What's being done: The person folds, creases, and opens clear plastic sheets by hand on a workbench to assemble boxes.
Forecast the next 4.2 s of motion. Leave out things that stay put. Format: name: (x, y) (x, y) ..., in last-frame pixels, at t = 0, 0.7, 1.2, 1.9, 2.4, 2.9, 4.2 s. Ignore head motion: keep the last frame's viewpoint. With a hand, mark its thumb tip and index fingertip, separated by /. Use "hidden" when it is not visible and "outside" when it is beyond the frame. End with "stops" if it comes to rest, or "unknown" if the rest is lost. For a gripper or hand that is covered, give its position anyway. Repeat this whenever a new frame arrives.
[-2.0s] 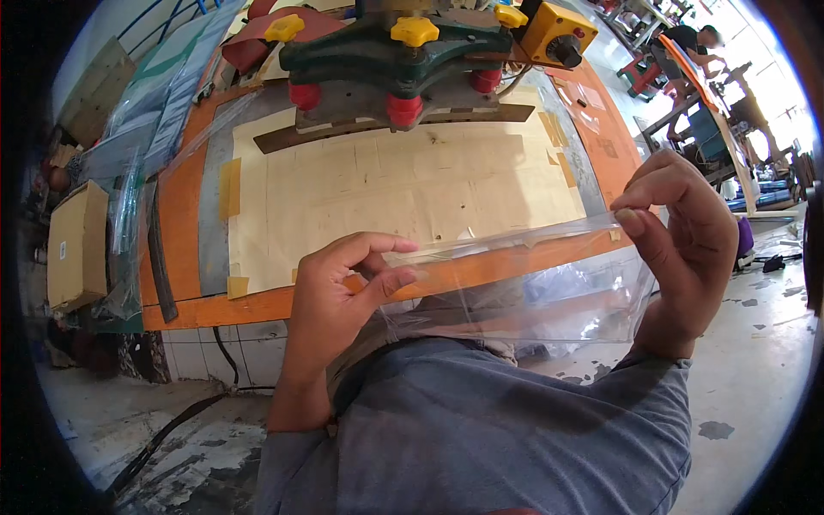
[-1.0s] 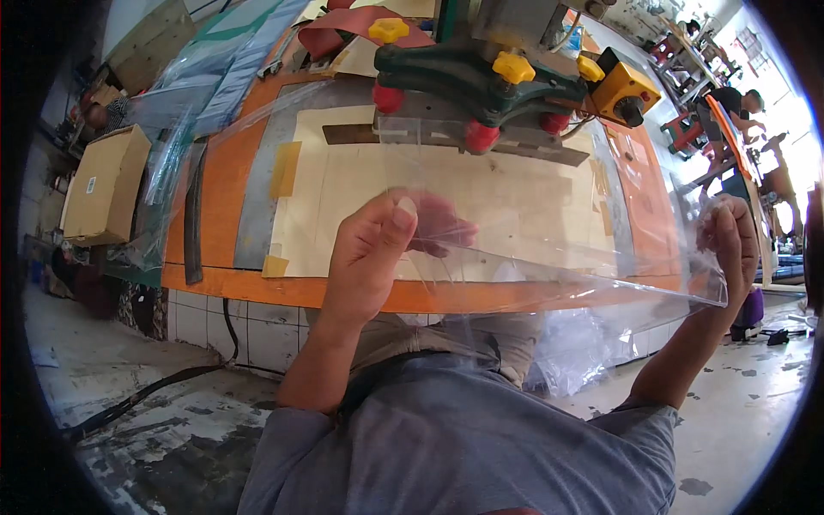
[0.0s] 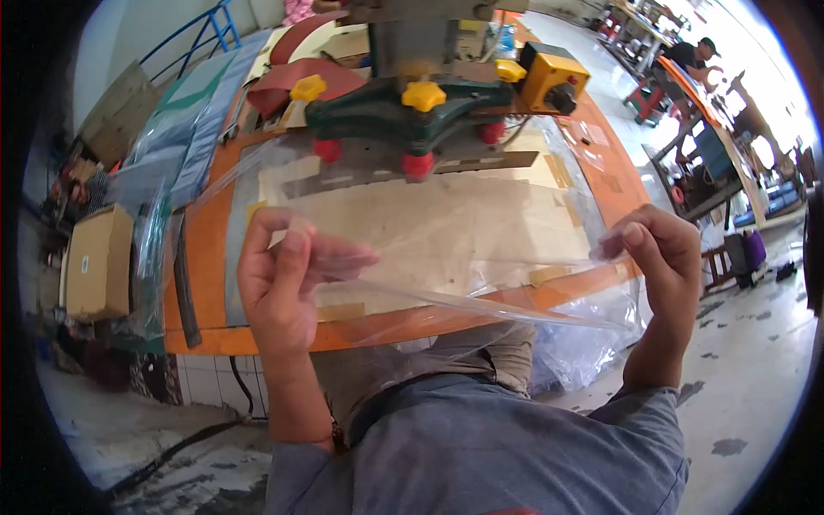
clear plastic box sheet: (457, 270) (464, 266) (443, 274) (440, 310) (439, 323) (436, 324) (447, 321)
left hand: (292, 229)/(305, 224) (287, 232)/(277, 188) (280, 210)/(314, 228) (352, 240)/(353, 248) (368, 267)/(355, 243) (357, 240)/(366, 257) (350, 257)/(355, 262)
right hand: (625, 230)/(609, 238) (612, 211)/(604, 222) (592, 196)/(584, 215) (506, 258)/(512, 231) (511, 282)/(518, 269) (509, 286)/(503, 265) (524, 271)/(524, 245)

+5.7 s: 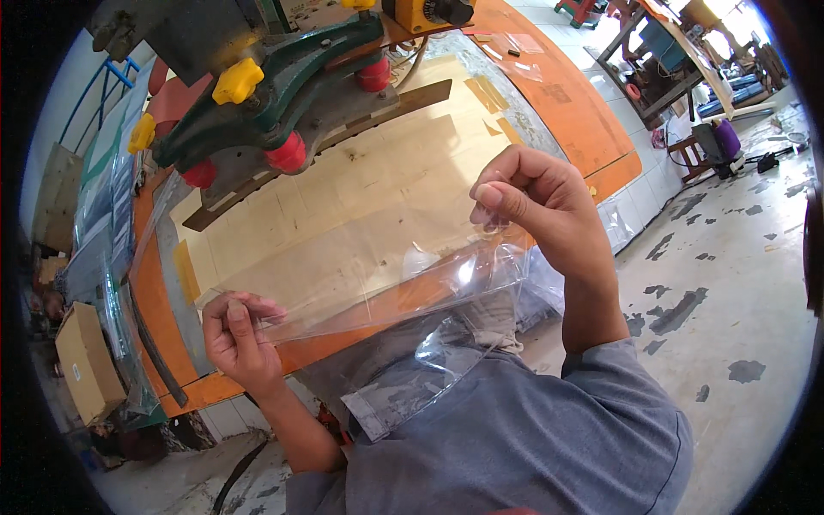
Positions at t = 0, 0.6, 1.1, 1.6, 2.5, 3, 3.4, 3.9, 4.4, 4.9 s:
clear plastic box sheet: (393, 306) (393, 306) (391, 305) (391, 300) (388, 298) (382, 295) (381, 280) (395, 276) (394, 291) (393, 292)
left hand: (232, 308)/(238, 299) (232, 306)/(238, 297) (234, 302)/(242, 291) (237, 300)/(245, 289) (231, 298)/(238, 287) (241, 271)/(253, 264) (236, 256)/(265, 252) (258, 260)/(273, 251) (251, 265)/(264, 259) (248, 271)/(260, 267)
right hand: (489, 185)/(483, 192) (489, 185)/(487, 199) (489, 183)/(488, 200) (483, 192)/(489, 204) (492, 172)/(477, 183) (517, 145)/(499, 159) (529, 134)/(516, 147) (534, 126)/(520, 134) (525, 136)/(517, 145) (509, 162)/(519, 171)

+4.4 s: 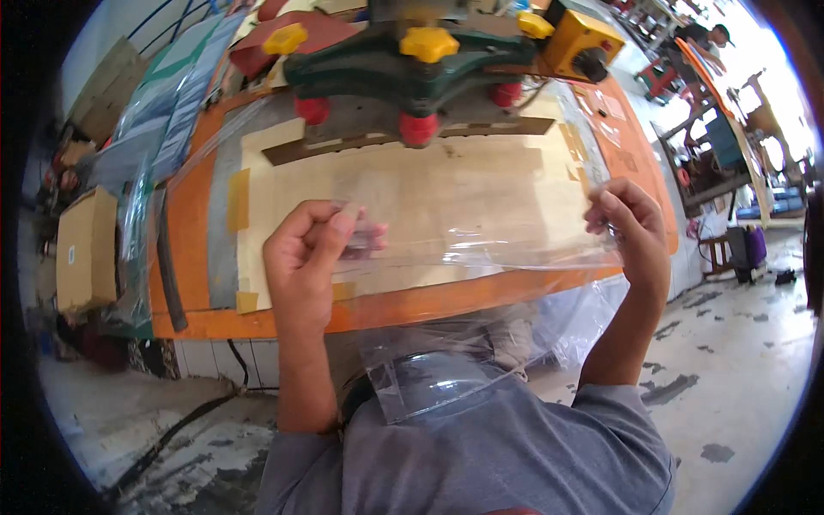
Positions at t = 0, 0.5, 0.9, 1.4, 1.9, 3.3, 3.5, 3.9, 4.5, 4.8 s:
clear plastic box sheet: (470, 283) (472, 284) (469, 279) (472, 275) (455, 286) (453, 294) stops
left hand: (342, 213)/(352, 213) (339, 218)/(347, 218) (342, 214)/(355, 218) (348, 219)/(361, 217) (349, 212)/(345, 223) (327, 259)/(354, 226) (328, 268)/(354, 226) (330, 282)/(358, 225) (341, 317)/(357, 226) (340, 328)/(358, 225)
right hand: (609, 190)/(598, 195) (593, 206)/(595, 217) (615, 207)/(604, 217) (611, 194)/(606, 204) (546, 178)/(550, 189) (531, 186)/(532, 180) (534, 191)/(531, 183) (554, 214)/(534, 186) (522, 237)/(531, 183) (531, 222)/(531, 183)

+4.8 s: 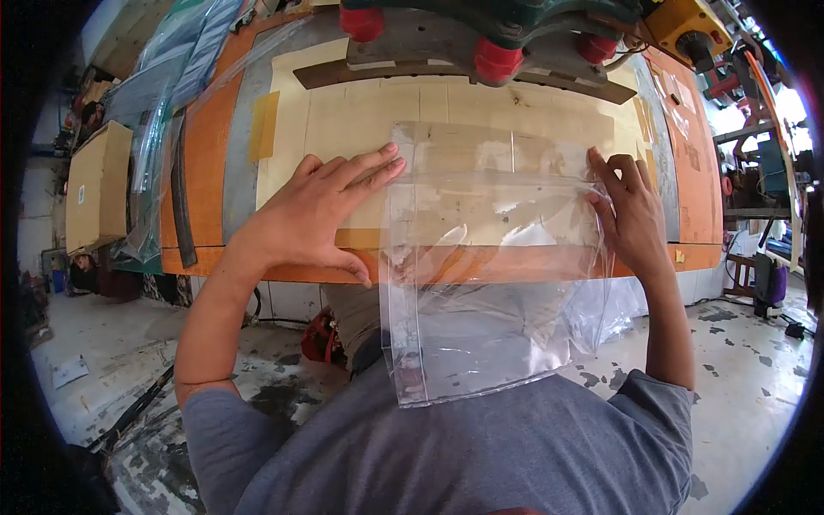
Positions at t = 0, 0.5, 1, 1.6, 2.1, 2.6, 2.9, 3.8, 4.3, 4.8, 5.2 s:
clear plastic box sheet: (494, 260) (488, 261) (491, 256) (504, 245) (502, 208) (506, 207) (502, 217) stops
left hand: (364, 278)/(400, 165) (373, 252)/(390, 163) (386, 222)/(392, 161) (371, 203)/(402, 155) (384, 174)/(400, 125) (388, 176)/(400, 127) (384, 176)/(401, 125) (367, 175)/(385, 124) (379, 178)/(381, 124) (358, 174)/(386, 125) (353, 169)/(386, 122)
right hand: (591, 196)/(597, 154) (587, 201)/(594, 157) (586, 200)/(594, 160) (599, 183)/(597, 141) (593, 146)/(593, 115) (595, 143)/(594, 111) (593, 144)/(592, 113) (585, 152)/(586, 114) (589, 153)/(586, 112) (587, 147)/(586, 113) (586, 147)/(586, 110)

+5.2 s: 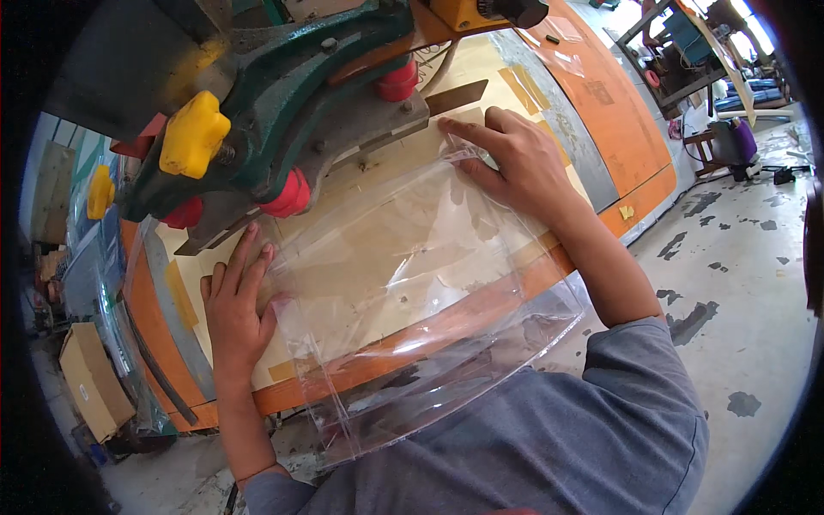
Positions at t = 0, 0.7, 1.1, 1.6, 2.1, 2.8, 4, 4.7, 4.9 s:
left hand: (267, 298)/(267, 247) (272, 296)/(266, 247) (291, 295)/(273, 247) (295, 291)/(276, 246) (294, 294)/(275, 243) (294, 293)/(278, 244) (273, 299)/(269, 247) (286, 293)/(269, 246) (283, 295)/(270, 248)

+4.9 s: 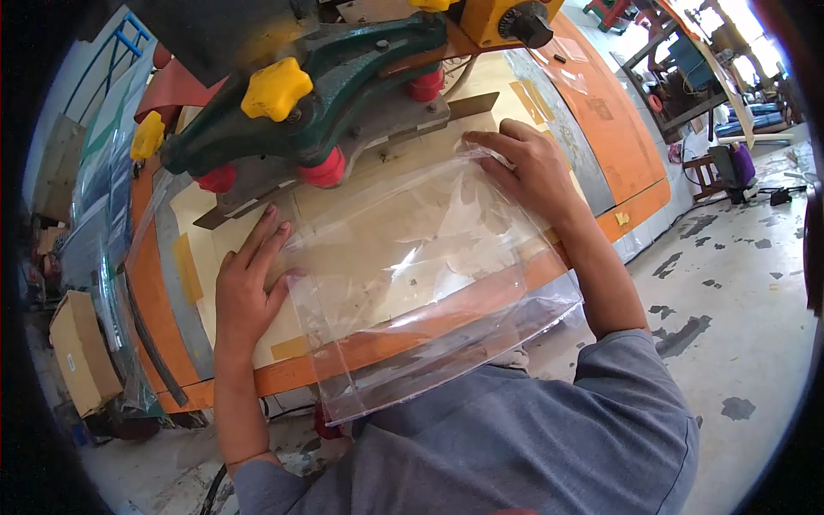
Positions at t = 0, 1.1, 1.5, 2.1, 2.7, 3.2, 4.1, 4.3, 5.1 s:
left hand: (292, 276)/(284, 229) (293, 272)/(301, 231) (293, 270)/(299, 233) (292, 271)/(299, 232) (288, 278)/(299, 231) (296, 274)/(301, 232) (292, 280)/(298, 231) (294, 280)/(290, 223) (297, 277)/(288, 224)
right hand: (484, 162)/(471, 136) (489, 164)/(480, 153) (486, 169)/(477, 153) (485, 168)/(475, 155) (485, 168)/(477, 157) (484, 168)/(477, 158) (482, 170)/(475, 158) (482, 171)/(472, 153) (478, 164)/(477, 135)

